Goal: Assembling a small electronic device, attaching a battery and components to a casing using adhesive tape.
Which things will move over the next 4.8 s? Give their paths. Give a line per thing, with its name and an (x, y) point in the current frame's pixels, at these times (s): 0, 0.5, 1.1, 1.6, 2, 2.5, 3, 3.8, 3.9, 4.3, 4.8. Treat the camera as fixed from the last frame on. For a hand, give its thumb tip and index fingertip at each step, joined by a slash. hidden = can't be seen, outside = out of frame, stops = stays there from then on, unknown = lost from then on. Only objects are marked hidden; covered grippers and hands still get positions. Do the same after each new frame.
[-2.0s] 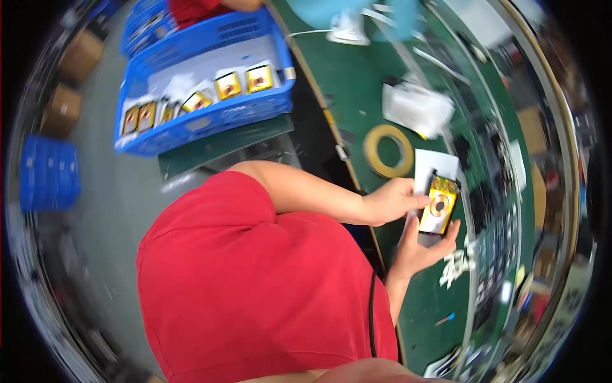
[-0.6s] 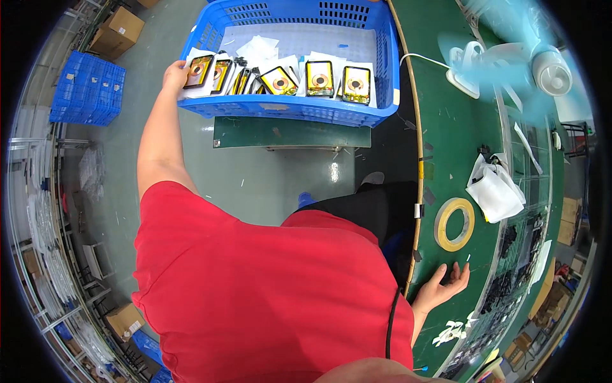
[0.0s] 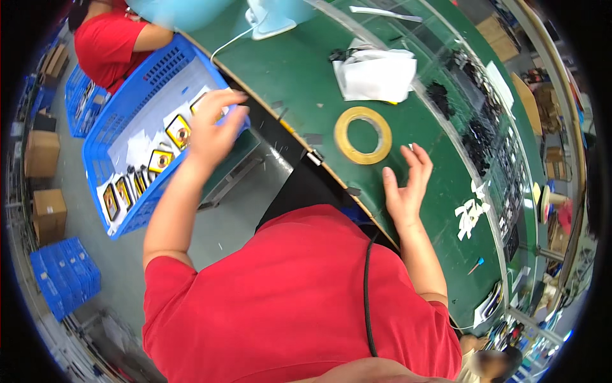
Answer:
black casing with yellow battery and copper coil: hidden hidden hidden (410, 112) (410, 112) (390, 97) (461, 133) (459, 215) (458, 216) (450, 223) (454, 223)
white protective sleeve: (378, 76) (380, 75) (385, 80) (380, 84) (375, 109) (365, 126) (359, 62) (444, 209) stops
crumpled translucent white sleeve: hidden hidden hidden (423, 87) (423, 87) (386, 72) (411, 112) (409, 107) stops
left hand: (241, 111)/(240, 100) (374, 78)/(375, 49) (361, 92)/(370, 74) (361, 103)/(361, 76) (361, 106)/(374, 103) (356, 127)/(367, 121) (346, 50)/(344, 39) (397, 229)/(411, 223) (405, 222)/(428, 205) (402, 226)/(426, 198) (403, 232)/(420, 198)
right hand: (387, 170)/(404, 148) (413, 207)/(427, 195) (410, 214)/(420, 204) (407, 216)/(416, 205) (388, 109)/(392, 100) (363, 89)/(369, 87) (447, 117)/(444, 103) (441, 212)/(448, 201) (435, 216)/(443, 205) (423, 229)/(430, 215) (429, 206)/(439, 204)

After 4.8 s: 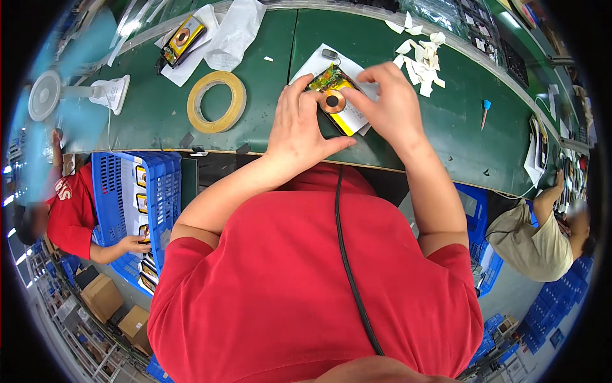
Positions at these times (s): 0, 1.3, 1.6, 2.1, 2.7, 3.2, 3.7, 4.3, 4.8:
black casing with yellow battery and copper coil: (338, 100) (332, 97) (334, 95) (337, 100) (331, 106) (323, 103) (316, 107) (316, 103) (322, 100)
white adhesive tape backing piece: hidden hidden hidden hidden hidden (309, 57) (308, 55) (319, 57) (383, 33)
left hand: (347, 141)/(323, 95) (300, 61)/(300, 55) (294, 63)/(286, 48) (337, 141)/(339, 117) (327, 123)/(318, 91) (320, 93)/(290, 42) (321, 92)/(295, 44) (320, 92)/(291, 42) (319, 96)/(288, 50)
right hand: (346, 93)/(362, 81) (372, 59)/(370, 58) (346, 132)/(360, 87) (352, 138)/(359, 102) (332, 70)/(331, 58) (318, 67)/(320, 61) (323, 77)/(320, 70) (329, 57)/(329, 56) (389, 41)/(388, 36)

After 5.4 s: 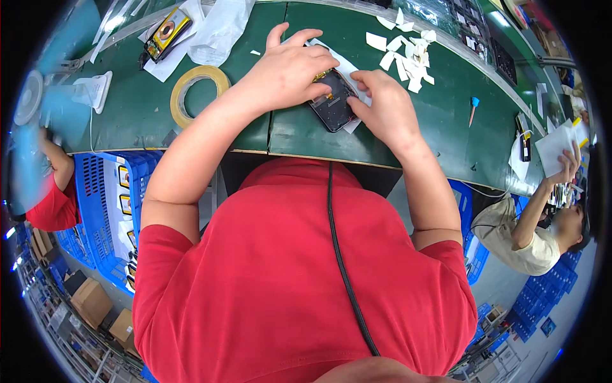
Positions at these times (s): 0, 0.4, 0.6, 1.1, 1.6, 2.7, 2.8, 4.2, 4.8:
black casing with yellow battery and copper coil: (331, 98) (333, 100) (334, 101) (333, 102) (333, 101) (338, 102) (338, 103) (342, 106) (344, 106)
left hand: (324, 85)/(334, 61) (317, 84)/(314, 67) (320, 79)/(321, 66) (322, 78)/(319, 74) (317, 72)/(316, 72) (336, 81)/(332, 79) (337, 80)/(332, 79) (346, 85)/(341, 83) (346, 85)/(341, 85)
right hand: (353, 97)/(353, 81) (350, 89)/(348, 83) (347, 86)/(346, 82) (341, 89)/(346, 90) (345, 86)/(352, 86) (361, 97)/(362, 93) (361, 96)/(363, 92) (361, 95)/(362, 87) (351, 125)/(360, 99)

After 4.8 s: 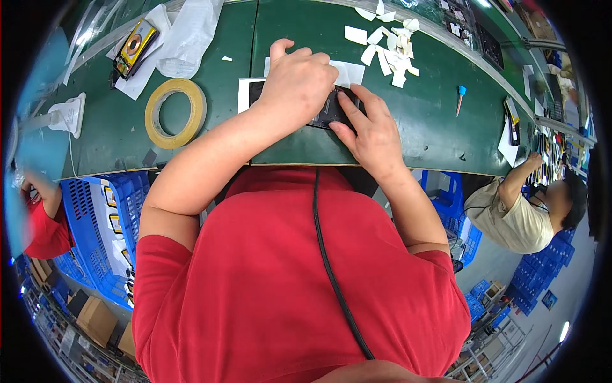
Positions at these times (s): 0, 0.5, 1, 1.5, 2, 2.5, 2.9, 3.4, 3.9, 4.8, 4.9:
right hand: (334, 126)/(342, 98) (331, 128)/(341, 95) (333, 127)/(341, 95) (332, 126)/(342, 96) (328, 125)/(340, 94) (348, 98)/(348, 86) (342, 90)/(346, 89) stops

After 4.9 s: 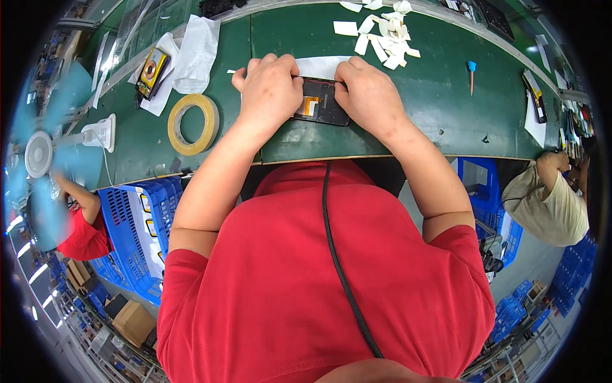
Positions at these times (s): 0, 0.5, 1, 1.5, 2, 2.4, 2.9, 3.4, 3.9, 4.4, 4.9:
black casing with yellow battery and copper coil: (318, 101) (319, 101) (320, 100) (321, 101) (324, 100) (326, 99) (323, 94) (319, 93) (320, 93) (322, 88) (329, 92)
left hand: (294, 79)/(290, 76) (292, 81)/(292, 75) (294, 80)/(292, 75) (307, 79)/(303, 76) (306, 77)/(304, 76) (309, 79)/(306, 74) (342, 132)/(345, 108) (318, 127)/(323, 121) (320, 126)/(323, 122) (335, 122)/(337, 117) (303, 113)/(303, 66)
right hand: (341, 83)/(344, 81) (339, 84)/(342, 80) (338, 83)/(343, 79) (329, 80)/(339, 78) (347, 82)/(348, 78) (351, 84)/(349, 79) (356, 95)/(352, 87) (345, 118)/(352, 115) (331, 59)/(341, 44) (283, 62)/(291, 33) (343, 110)/(347, 82)

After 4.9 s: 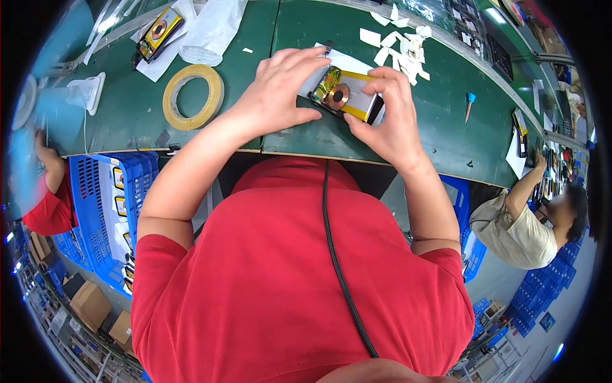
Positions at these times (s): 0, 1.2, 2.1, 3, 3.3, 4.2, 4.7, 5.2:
left hand: (311, 108)/(326, 63) (320, 118)/(348, 98) (321, 120)/(343, 102) (317, 122)/(335, 106) (318, 121)/(334, 102) (319, 120)/(333, 64) (318, 118)/(335, 60) (319, 116)/(336, 57)
right hand: (353, 114)/(368, 88) (356, 129)/(366, 95) (358, 137)/(360, 118) (354, 140)/(351, 122) (355, 136)/(353, 118) (346, 136)/(342, 107) (346, 113)/(342, 95) (355, 103)/(336, 84)

